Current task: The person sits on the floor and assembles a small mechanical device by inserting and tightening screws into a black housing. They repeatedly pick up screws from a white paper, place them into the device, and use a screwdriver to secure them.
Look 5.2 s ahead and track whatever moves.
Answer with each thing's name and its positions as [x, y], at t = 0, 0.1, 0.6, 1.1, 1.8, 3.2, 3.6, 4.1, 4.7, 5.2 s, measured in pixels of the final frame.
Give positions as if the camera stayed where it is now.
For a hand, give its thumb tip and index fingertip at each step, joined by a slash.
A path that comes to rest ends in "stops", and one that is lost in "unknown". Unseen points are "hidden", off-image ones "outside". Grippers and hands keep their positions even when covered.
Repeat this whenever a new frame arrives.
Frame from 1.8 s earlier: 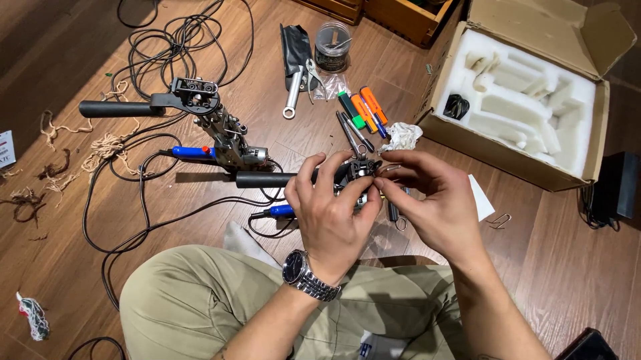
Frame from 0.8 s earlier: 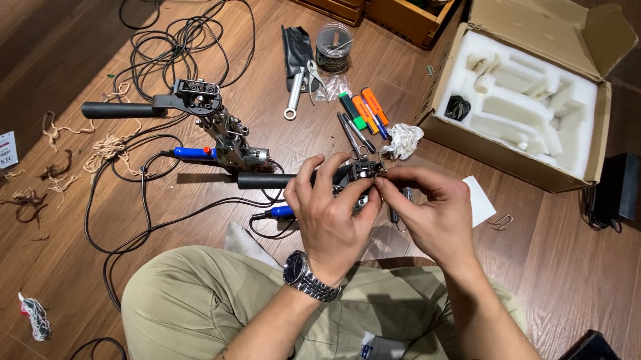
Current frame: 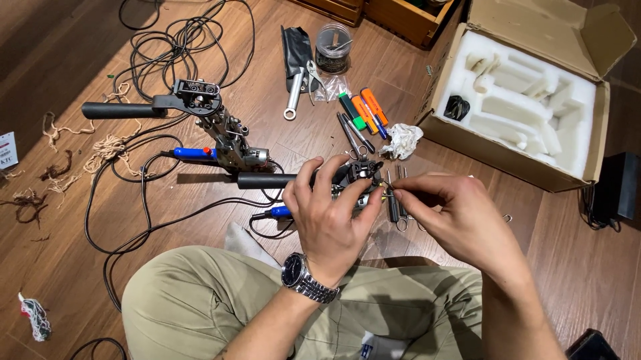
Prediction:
small metal hex key: [387, 185] [387, 184] [384, 188] [377, 201] [411, 195] hidden hidden hidden hidden hidden
left hand: [381, 188]/[367, 181] [380, 188]/[369, 181] [377, 186]/[371, 179] [370, 192]/[367, 182] [377, 184]/[370, 180] [341, 196]/[349, 169] stops
right hand: [397, 197]/[390, 191] [398, 194]/[392, 189] [383, 201]/[380, 184] [377, 219]/[367, 193] [416, 203]/[402, 172] [375, 188]/[375, 184] stops

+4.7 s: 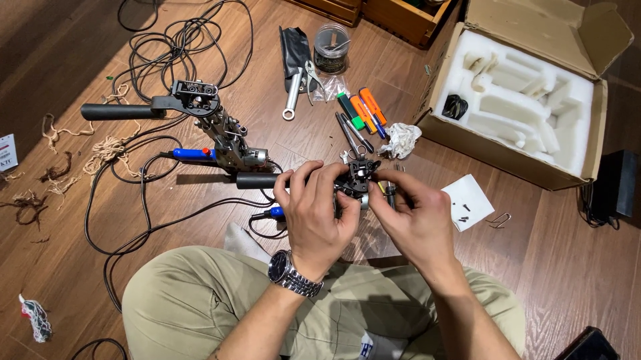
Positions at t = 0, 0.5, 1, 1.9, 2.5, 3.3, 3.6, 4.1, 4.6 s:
small metal hex key: hidden hidden hidden hidden [411, 168] [384, 177] [383, 173] [380, 167] [383, 163]
left hand: [340, 196]/[347, 168] [340, 196]/[347, 168] [354, 196]/[347, 160] [361, 195]/[355, 157] [363, 194]/[354, 158] [370, 192]/[354, 158] stops
right hand: [372, 190]/[372, 183] [371, 186]/[375, 187] [373, 185]/[371, 182] [375, 183]/[374, 180] [418, 184]/[405, 150] [389, 190]/[386, 183] [396, 188]/[381, 176] [391, 176]/[384, 170] [395, 176]/[387, 171]

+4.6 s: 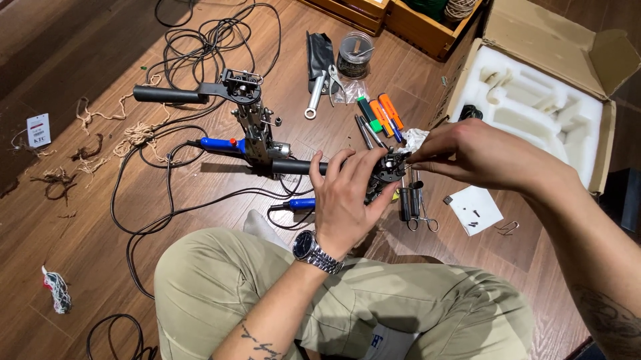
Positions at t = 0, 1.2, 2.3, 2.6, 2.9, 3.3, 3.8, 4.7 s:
small metal hex key: [408, 158] [402, 169] [405, 167] [406, 172] [407, 171] [408, 170] [401, 172] hidden
right hand: [419, 170]/[411, 166] [407, 175]/[419, 178] [418, 180]/[402, 170] [417, 178]/[401, 168] [414, 176]/[403, 168] [413, 174]/[405, 167] [405, 175]/[400, 166] [490, 210]/[491, 204]

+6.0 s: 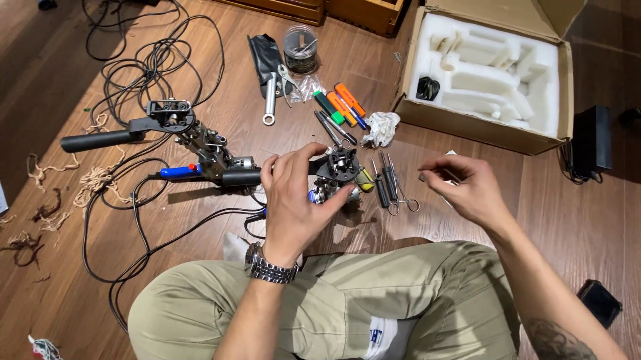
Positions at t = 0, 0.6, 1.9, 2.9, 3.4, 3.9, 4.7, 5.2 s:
small metal hex key: hidden hidden [356, 176] [346, 172] [341, 177] [339, 182] [339, 165] [336, 163]
small black screw: [420, 173] [335, 166] hidden hidden hidden hidden hidden hidden
left hand: [353, 191]/[324, 148] [342, 191]/[321, 147] [337, 179]/[320, 165] [338, 181]/[324, 176] [336, 180]/[326, 174] [337, 180]/[327, 173] stops
right hand: [423, 176]/[423, 165] [346, 175]/[339, 170] [367, 181]/[365, 175] [350, 181]/[347, 168] [342, 187]/[344, 180] [339, 196]/[339, 173] [345, 166]/[344, 157] [344, 164]/[340, 159]

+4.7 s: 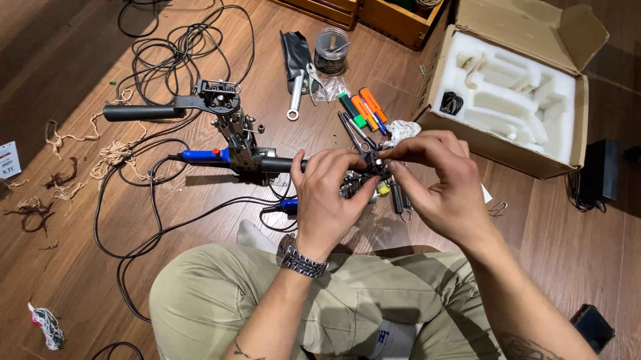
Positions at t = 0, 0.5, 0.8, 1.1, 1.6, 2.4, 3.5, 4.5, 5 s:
small metal hex key: [386, 161] [380, 160] [381, 159] [380, 161] [372, 160] [377, 160] [378, 155] [372, 152] [381, 155]
right hand: [390, 163]/[392, 154] [387, 161]/[386, 155] [391, 162]/[386, 156] [389, 163]/[384, 159] [381, 167]/[375, 158] [381, 174]/[382, 156] [385, 165]/[380, 153] [373, 161]/[367, 145] [383, 164]/[387, 158]

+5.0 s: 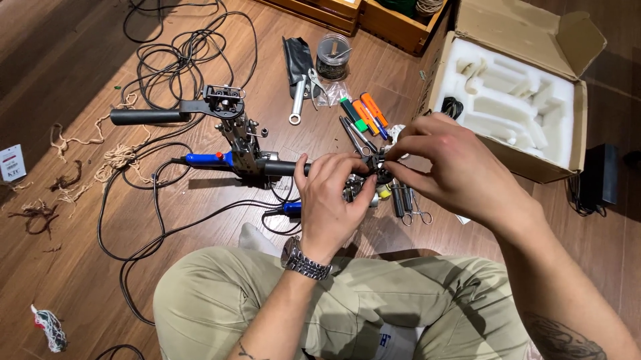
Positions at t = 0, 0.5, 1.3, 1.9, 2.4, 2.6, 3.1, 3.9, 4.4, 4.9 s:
small metal hex key: [383, 160] [386, 167] [379, 155] [396, 150] [388, 160] [386, 159] [381, 163] [381, 160] [383, 164] [383, 169]
left hand: [374, 177]/[367, 174] [375, 177]/[367, 173] [384, 174]/[375, 168] [384, 173]/[385, 165] [383, 172]/[376, 168] [383, 172]/[380, 169] [382, 170]/[380, 167] [379, 173]/[380, 168] [389, 177]/[378, 165] [380, 173]/[387, 168]
right hand: [385, 170]/[389, 163] [388, 178]/[382, 165] [383, 168]/[366, 151] [408, 155]/[388, 148] [392, 172]/[378, 157] [393, 169]/[380, 158] [384, 176]/[377, 160] [384, 172]/[377, 157] [388, 172]/[374, 159] [392, 177]/[379, 167]

